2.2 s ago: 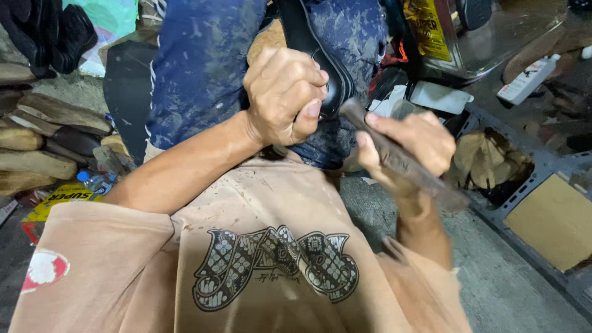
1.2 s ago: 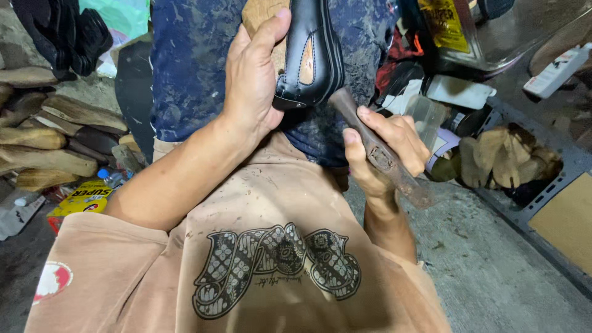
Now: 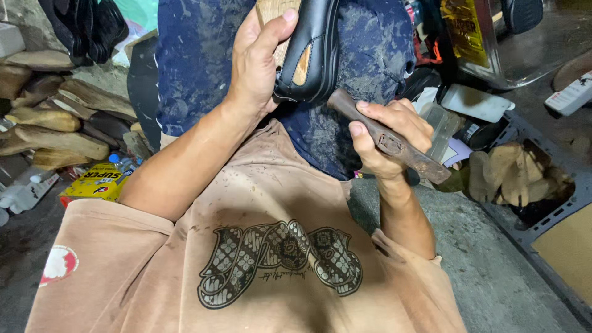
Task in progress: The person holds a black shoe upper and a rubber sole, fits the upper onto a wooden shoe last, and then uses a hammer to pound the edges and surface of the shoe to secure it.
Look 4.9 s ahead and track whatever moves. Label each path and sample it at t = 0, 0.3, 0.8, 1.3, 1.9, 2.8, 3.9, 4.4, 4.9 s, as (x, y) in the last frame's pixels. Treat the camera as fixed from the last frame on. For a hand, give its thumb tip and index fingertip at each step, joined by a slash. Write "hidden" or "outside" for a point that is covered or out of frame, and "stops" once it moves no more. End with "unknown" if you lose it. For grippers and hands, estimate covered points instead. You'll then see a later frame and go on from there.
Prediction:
black shoe on wooden last: (305, 37) (309, 40) (318, 45) (316, 57) (320, 54) (319, 61) (318, 68) (309, 98) (312, 94)
rusty cobbler's hammer: (388, 141) (397, 130) (373, 150) (378, 160) (405, 164) (413, 83) (402, 120) (376, 183) (382, 155)
left hand: (290, 17)/(295, 5) (295, 20)/(299, 11) (302, 31)/(302, 21) (301, 45)/(304, 28) (302, 63)/(298, 8) (305, 60)/(305, 31) (302, 90)/(283, 34) (312, 82)/(294, 21) (319, 78)/(304, 23)
right hand: (354, 119)/(363, 108) (356, 111)/(362, 102) (337, 125)/(343, 119) (342, 136)/(354, 124) (358, 145)/(368, 127) (342, 96)/(355, 85) (345, 116)/(355, 103) (348, 160)/(355, 149) (344, 137)/(345, 130)

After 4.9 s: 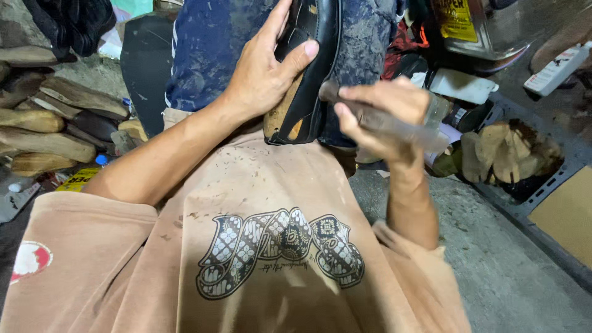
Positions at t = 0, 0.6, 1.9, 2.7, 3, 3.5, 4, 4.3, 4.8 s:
black shoe on wooden last: (305, 65) (297, 68) (300, 66) (296, 66) (296, 68) (296, 70) (298, 72) stops
rusty cobbler's hammer: (381, 120) (365, 135) (384, 117) (386, 117) (387, 115) (400, 101) (392, 121) (384, 123) (414, 103)
left hand: (312, 45)/outside (300, 50)/outside (309, 52)/outside (304, 54)/outside (306, 56)/outside (306, 60)/outside (306, 71)/outside stops
right hand: (342, 104)/(341, 99) (334, 112)/(343, 100) (339, 97)/(344, 91) (350, 95)/(359, 81) (348, 95)/(355, 81) (342, 85)/(347, 79) (352, 103)/(361, 88) (347, 100)/(355, 89) (350, 87)/(355, 79)

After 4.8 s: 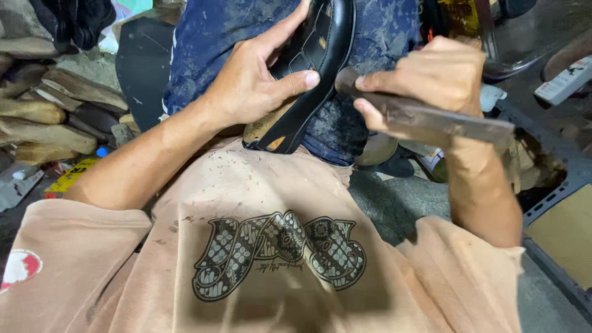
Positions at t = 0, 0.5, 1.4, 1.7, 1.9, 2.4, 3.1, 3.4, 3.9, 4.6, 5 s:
black shoe on wooden last: (305, 78) (306, 75) (311, 81) (309, 79) (307, 77) (304, 78) (306, 81) (307, 81) (307, 86) (306, 88) (309, 93)
rusty cobbler's hammer: (418, 115) (384, 142) (415, 116) (412, 126) (397, 137) (400, 131) (432, 95) (419, 130) (424, 126) (431, 125) (449, 108)
left hand: (316, 77)/(305, 4) (315, 76)/(304, 5) (323, 80)/(310, 8) (323, 78)/(313, 2) (320, 77)/outside (319, 85)/(307, 3) (321, 86)/(313, 9) (319, 76)/(311, 3) (320, 84)/(316, 12) (319, 87)/(317, 15) (323, 93)/(321, 20)
right hand: (355, 95)/(361, 87) (346, 115)/(352, 109) (357, 94)/(367, 87) (359, 104)/(364, 91) (356, 114)/(364, 97) (364, 106)/(375, 91) (360, 88)/(366, 81) (367, 109)/(375, 93) (371, 99)/(378, 89) (379, 99)/(388, 81) (382, 90)/(385, 80)

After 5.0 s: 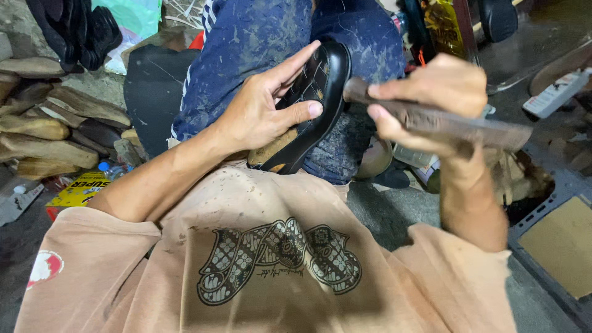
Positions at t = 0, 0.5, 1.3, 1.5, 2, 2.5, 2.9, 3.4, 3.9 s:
black shoe on wooden last: (305, 108) (304, 109) (304, 120) (302, 120) (303, 115) (305, 117) (318, 69) (313, 74) (309, 82)
rusty cobbler's hammer: (433, 120) (430, 120) (437, 89) (444, 74) (435, 88) (457, 52) (459, 138) (436, 144) (448, 133)
left hand: (319, 108)/(316, 43) (318, 110)/(313, 44) (314, 124)/(312, 62) (315, 122)/(312, 60) (319, 136)/(313, 58) (321, 138)/(320, 52) (338, 102)/(349, 5) (352, 98)/(353, 30) (347, 115)/(352, 45)
right hand: (372, 104)/(375, 96) (377, 108)/(381, 92) (375, 94)/(376, 82) (370, 88)/(373, 75) (383, 84)/(384, 68) (388, 71)/(390, 52) (424, 113)/(431, 91) (400, 121)/(410, 100) (401, 114)/(403, 104)

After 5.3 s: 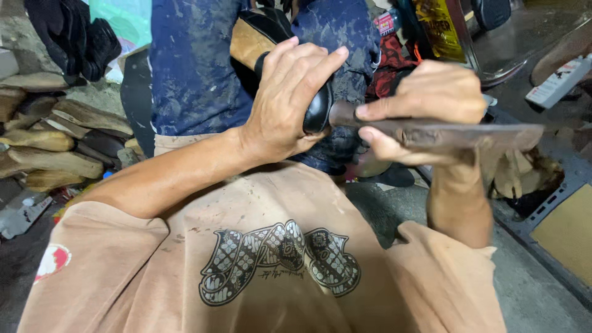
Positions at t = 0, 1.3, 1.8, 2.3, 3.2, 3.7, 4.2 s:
black shoe on wooden last: (282, 69) (289, 61) (290, 64) (285, 64) (289, 71) (284, 97) (286, 101)
rusty cobbler's hammer: (430, 135) (378, 171) (385, 163) (383, 158) (386, 143) (410, 117) (433, 66)
left hand: (335, 113)/(338, 51) (287, 28)/(275, 27) (290, 34)/(269, 20) (287, 46)/(253, 11) (293, 59)/(262, 24) (292, 108)/(280, 98) (282, 120)/(283, 88)
right hand: (358, 125)/(361, 112) (339, 143)/(343, 137) (345, 147)/(350, 132) (337, 147)/(341, 132) (339, 135)/(340, 129) (385, 125)/(373, 146) (381, 80)/(384, 73)

